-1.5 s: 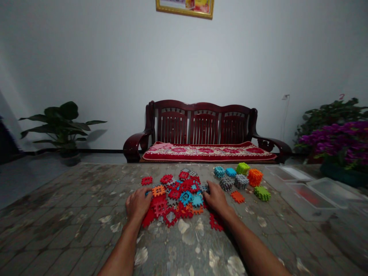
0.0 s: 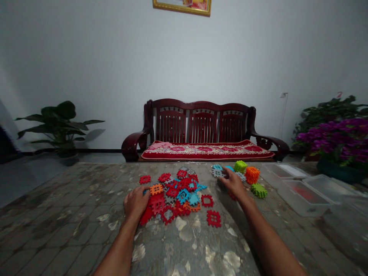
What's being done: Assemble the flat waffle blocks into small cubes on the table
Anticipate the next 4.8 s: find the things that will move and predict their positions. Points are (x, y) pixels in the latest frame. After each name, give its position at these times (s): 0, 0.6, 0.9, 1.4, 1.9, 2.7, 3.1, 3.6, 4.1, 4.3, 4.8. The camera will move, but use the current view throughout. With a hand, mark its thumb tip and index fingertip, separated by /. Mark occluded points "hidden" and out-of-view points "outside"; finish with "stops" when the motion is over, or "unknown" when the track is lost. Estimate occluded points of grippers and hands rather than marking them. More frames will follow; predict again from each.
gray waffle block: (217, 172) (226, 175) (225, 177) stops
red waffle block: (145, 179) (145, 179) (145, 179) (145, 179) (145, 179) (145, 179) (150, 180) (157, 182) hidden hidden hidden
pile of red, blue and orange waffle blocks: (174, 195) (174, 195) (174, 195) (175, 196) (181, 199) (181, 199) (180, 199) (182, 199) (184, 199) (184, 199) (188, 198)
left hand: (147, 190)/(150, 188) (147, 191)/(149, 189) (147, 190)/(149, 188) (154, 190)/(156, 184) (168, 186)/(170, 180) (172, 171)/(172, 176) (158, 173)/(155, 176) (179, 184)/(178, 177) (176, 179)/(178, 179) (174, 177)/(176, 179) (181, 188)/(182, 184)
right hand: (220, 177)/(219, 167) (230, 179)/(227, 169) (225, 182)/(222, 174) (198, 201)/(196, 193) (204, 191)/(202, 186) (204, 190)/(201, 187) (205, 188)/(201, 187) (206, 187)/(201, 188) (205, 188)/(201, 190) (205, 188)/(201, 191) (207, 187)/(202, 188)

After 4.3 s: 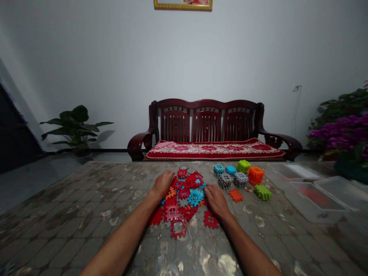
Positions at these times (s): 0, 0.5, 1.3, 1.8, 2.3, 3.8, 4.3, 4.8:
gray waffle block: hidden (188, 197) (187, 198) (186, 198) (187, 198) (207, 189) (210, 190) (210, 190)
left hand: (174, 177)/(176, 179) (180, 188)/(182, 183) (151, 194)/(149, 189) stops
right hand: (205, 188)/(201, 191) (206, 187)/(202, 188) (192, 205)/(189, 189) (192, 203)/(187, 193) (192, 203)/(188, 187) (210, 192)/(212, 181) (212, 193)/(215, 183) (212, 194)/(215, 182)

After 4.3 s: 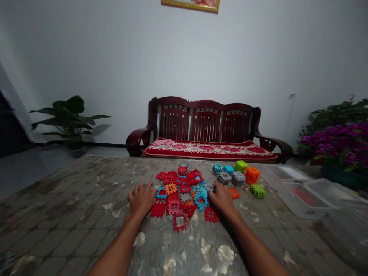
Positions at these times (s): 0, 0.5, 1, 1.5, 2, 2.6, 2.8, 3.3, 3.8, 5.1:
gray waffle block: (209, 187) (209, 187) (221, 175) (238, 175) stops
gray waffle block: (185, 197) (185, 197) (185, 197) (185, 197) (185, 197) (183, 192) (193, 183) (203, 180) stops
right hand: (211, 190)/(213, 181) (211, 191)/(213, 180) (221, 179)/(226, 168) (240, 176)/(244, 171) (205, 192)/(201, 190) (188, 195)/(187, 196) (199, 184)/(195, 185) (205, 183)/(203, 179) (202, 186)/(201, 179) (199, 183)/(203, 182)

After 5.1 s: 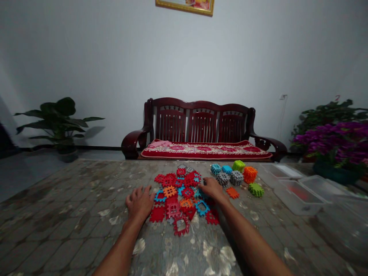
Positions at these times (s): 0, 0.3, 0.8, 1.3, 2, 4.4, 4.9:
gray waffle block: (202, 182) (203, 181) (223, 172) hidden hidden hidden hidden
right hand: (199, 185)/(202, 183) (201, 186)/(201, 178) (221, 177)/(221, 166) (230, 186)/(218, 167) (227, 186)/(214, 170) unknown

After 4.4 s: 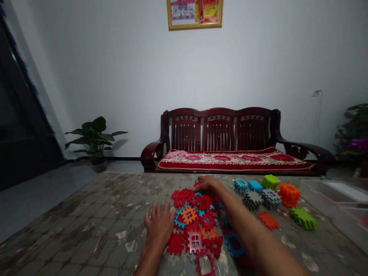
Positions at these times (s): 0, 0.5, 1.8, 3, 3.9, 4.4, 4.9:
gray waffle block: hidden hidden hidden (233, 206) (233, 210) (254, 193) (254, 193)
left hand: (170, 211)/(168, 203) (171, 210)/(168, 203) (172, 209)/(169, 202) (206, 235)/(198, 210) (161, 204)/(159, 198) (165, 207)/(163, 200) (165, 207)/(164, 201)

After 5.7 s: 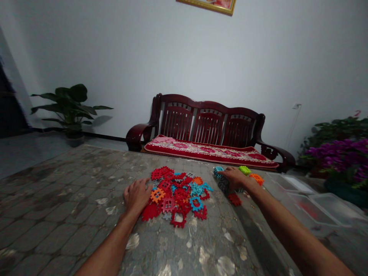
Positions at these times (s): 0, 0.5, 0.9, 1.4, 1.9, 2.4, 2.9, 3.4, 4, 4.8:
gray waffle block: hidden hidden (178, 182) (184, 177) (230, 175) (225, 181) stops
left hand: (148, 185)/(149, 180) (149, 185)/(150, 182) (149, 185)/(151, 183) (150, 186)/(151, 183) (149, 185)/(151, 183) (149, 185)/(151, 183) (151, 185)/(152, 183) (151, 185)/(154, 184) (159, 187)/(160, 185) (160, 185)/(163, 182)
right hand: (232, 189)/(217, 175) (202, 183)/(197, 178) (177, 182)/(183, 170) (187, 182)/(186, 169) (228, 177)/(235, 171) (220, 183)/(221, 175) (204, 194)/(203, 188) (204, 193)/(200, 189) (204, 192)/(202, 188) (202, 193)/(198, 190)

